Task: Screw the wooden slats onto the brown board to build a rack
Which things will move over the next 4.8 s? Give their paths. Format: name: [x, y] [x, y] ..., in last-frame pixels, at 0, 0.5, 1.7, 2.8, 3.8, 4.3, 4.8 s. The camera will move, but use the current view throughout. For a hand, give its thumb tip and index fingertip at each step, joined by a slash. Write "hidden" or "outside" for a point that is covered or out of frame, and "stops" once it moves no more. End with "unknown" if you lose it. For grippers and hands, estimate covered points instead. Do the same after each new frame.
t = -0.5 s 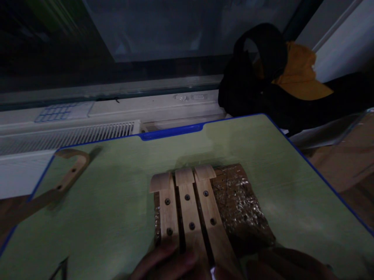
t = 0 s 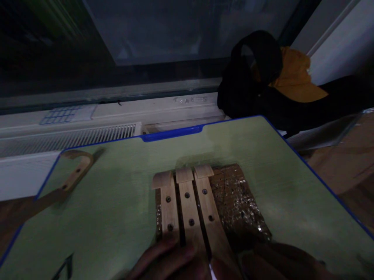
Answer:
brown board with three wooden slats: hidden [206, 220] [205, 216] [197, 210] stops
black-handled screwdriver: hidden hidden [297, 215] [254, 198] [263, 218] [271, 234] [271, 234]
dark metal screw: [70, 266] [70, 266] [70, 266] [70, 266] [70, 266] [70, 266] [82, 249]

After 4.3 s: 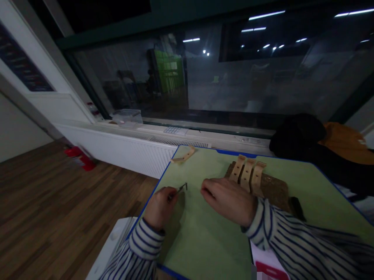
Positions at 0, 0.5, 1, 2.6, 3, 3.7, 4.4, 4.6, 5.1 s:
brown board with three wooden slats: [257, 181] [257, 181] [257, 181] [257, 181] [256, 185] [255, 182] [254, 181] [256, 183] [257, 190]
dark metal screw: [186, 186] [186, 185] [187, 184] [268, 173] [267, 172] [281, 183] hidden hidden hidden
left hand: [177, 194]/[178, 194] [176, 188]/[174, 184] [182, 184]/[184, 181] [235, 198]/[229, 176] [230, 190]/[226, 176] unknown
right hand: [202, 197]/[203, 191] [187, 192]/[189, 184] [190, 193]/[191, 184] [270, 175]/[266, 171] [269, 179]/[266, 174] [283, 189]/[280, 191] [275, 191]/[273, 184] [277, 187]/[276, 180] [269, 188]/[266, 180]

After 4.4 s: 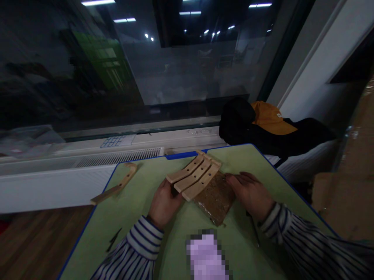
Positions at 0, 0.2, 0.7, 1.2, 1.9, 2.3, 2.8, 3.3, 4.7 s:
brown board with three wooden slats: [205, 186] [206, 188] [207, 199] [206, 202] [203, 205] [202, 205] [200, 202] stops
dark metal screw: hidden hidden hidden hidden [216, 194] [214, 196] hidden hidden [206, 199]
left hand: [186, 189]/[183, 175] [183, 203]/[179, 191] [181, 234]/[182, 224] [169, 220]/[176, 211] [181, 192]/[179, 187] [184, 182]/[183, 170] [178, 181]/[184, 168] [195, 172]/[199, 163] [200, 177]/[209, 171]
right hand: [226, 188]/[224, 180] [227, 183]/[226, 174] [219, 188]/[216, 178] [223, 191]/[220, 181] [222, 195]/[219, 195] [221, 198]/[216, 197] [227, 191]/[214, 181] [220, 188]/[207, 183] [211, 203]/[206, 206]

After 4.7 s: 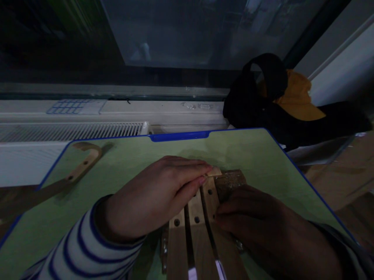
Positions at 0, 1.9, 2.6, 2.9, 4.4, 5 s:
brown board with three wooden slats: [205, 218] [223, 205] [223, 206] [223, 212] [220, 223] [215, 217]
black-handled screwdriver: [250, 214] [250, 214] [250, 214] [250, 214] [253, 185] [262, 189]
left hand: [208, 181]/[223, 171] [215, 223]/[236, 238] [220, 223]/[240, 244] [221, 223]/[231, 225] outside/[230, 259] [188, 242]/[211, 219]

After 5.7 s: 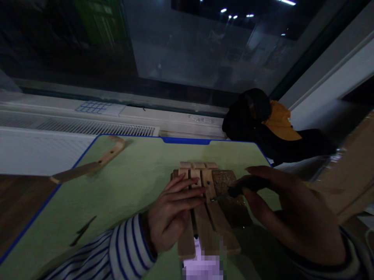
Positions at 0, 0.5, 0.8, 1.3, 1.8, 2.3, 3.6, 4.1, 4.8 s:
brown board with three wooden slats: [212, 202] [211, 202] [211, 202] [212, 208] [217, 219] stops
black-handled screwdriver: [241, 187] [241, 188] [240, 189] [238, 190] [235, 184] [237, 176] [226, 179] [227, 178] [226, 182]
left hand: [188, 214]/[208, 204] [186, 214]/[209, 204] [187, 214]/[209, 205] [202, 192]/[211, 189] [228, 195]/[231, 186] [222, 190]/[227, 188] [223, 191]/[220, 193] [217, 192]/[220, 186] [217, 194]/[223, 194]
right hand: [250, 193]/[247, 173] [251, 194]/[246, 173] [249, 197]/[242, 173] [243, 198]/[237, 174] [238, 195]/[234, 172] [242, 188]/[229, 161] [235, 191]/[219, 175] [231, 193]/[222, 177] [238, 195]/[222, 179]

